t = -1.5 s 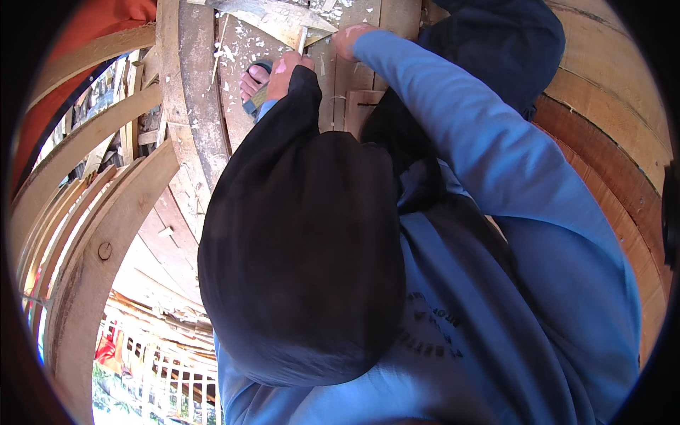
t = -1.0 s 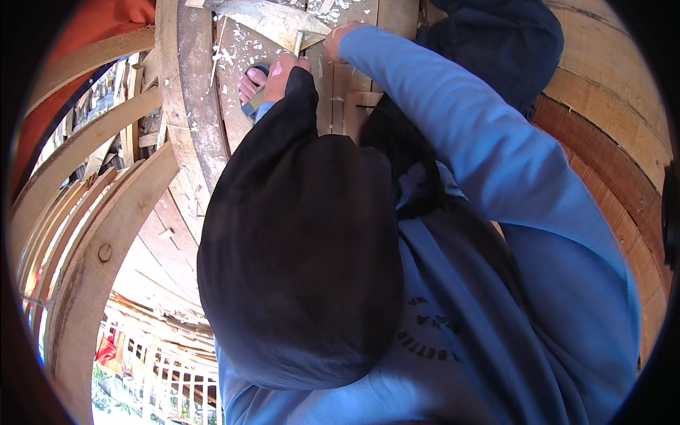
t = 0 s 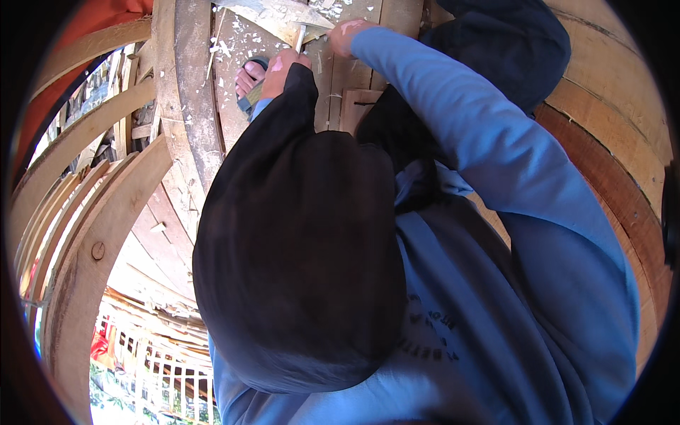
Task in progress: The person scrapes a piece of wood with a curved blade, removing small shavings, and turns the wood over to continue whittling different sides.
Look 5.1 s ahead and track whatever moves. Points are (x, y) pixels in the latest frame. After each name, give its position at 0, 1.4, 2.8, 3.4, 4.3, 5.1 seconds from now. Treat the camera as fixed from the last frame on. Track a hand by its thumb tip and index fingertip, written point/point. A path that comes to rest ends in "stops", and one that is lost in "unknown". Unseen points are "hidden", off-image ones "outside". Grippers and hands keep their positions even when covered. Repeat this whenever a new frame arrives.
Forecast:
flat pointed piece of wood: (300, 42) (266, 69) (282, 53) (292, 53) (297, 47) (290, 45)
left hand: (303, 55)/(294, 63) (270, 53)/(294, 67) (289, 62)/(259, 62) (301, 55)/(285, 66) (302, 52)/(291, 67) (298, 48)/(285, 64)
right hand: (337, 43)/(337, 37) (333, 31)/(347, 58) (335, 42)/(358, 58) (333, 42)/(350, 53) (340, 51)/(342, 48) (330, 44)/(333, 41)

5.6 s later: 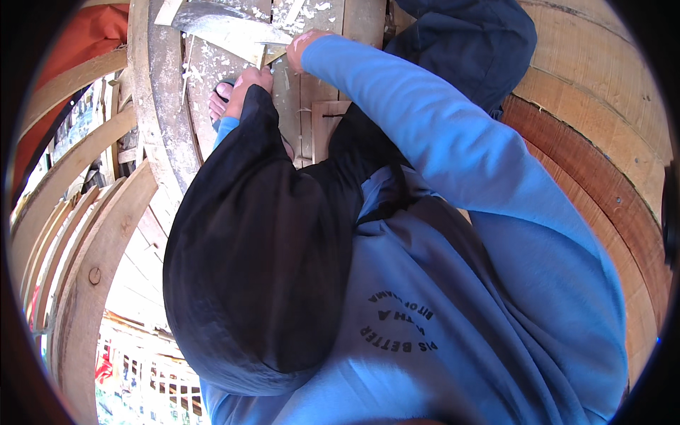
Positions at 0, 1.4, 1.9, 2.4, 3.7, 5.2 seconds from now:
flat pointed piece of wood: (261, 62) (265, 60) (264, 57) (265, 60) (204, 95) (131, 94)
left hand: (267, 66)/(257, 79) (270, 67)/(262, 78) (265, 65)/(256, 76) (269, 67)/(258, 80) (198, 68)/(226, 82) (85, 80)/(105, 58)
right hand: (299, 55)/(300, 53) (311, 59)/(308, 54) (310, 56)/(307, 52) (305, 59)/(306, 56) (283, 57)/(295, 66) (274, 60)/(286, 65)

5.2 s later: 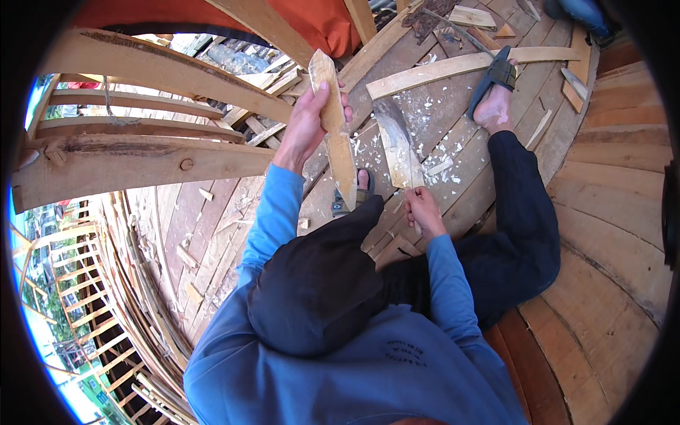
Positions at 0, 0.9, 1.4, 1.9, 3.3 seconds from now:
flat pointed piece of wood: (335, 127) (378, 137) (385, 146) stops
curved-blade knife: (411, 178) (430, 170) (433, 174) (428, 178) (425, 179)
left hand: (325, 82)/(342, 85) (365, 89)/(384, 85) (355, 61)/(356, 59) (360, 64)/(363, 67) (360, 60)/(364, 61)
right hand: (405, 189)/(408, 198) (403, 196)/(408, 184) (405, 199)/(411, 189) (402, 199)/(409, 191) (401, 199)/(405, 191)

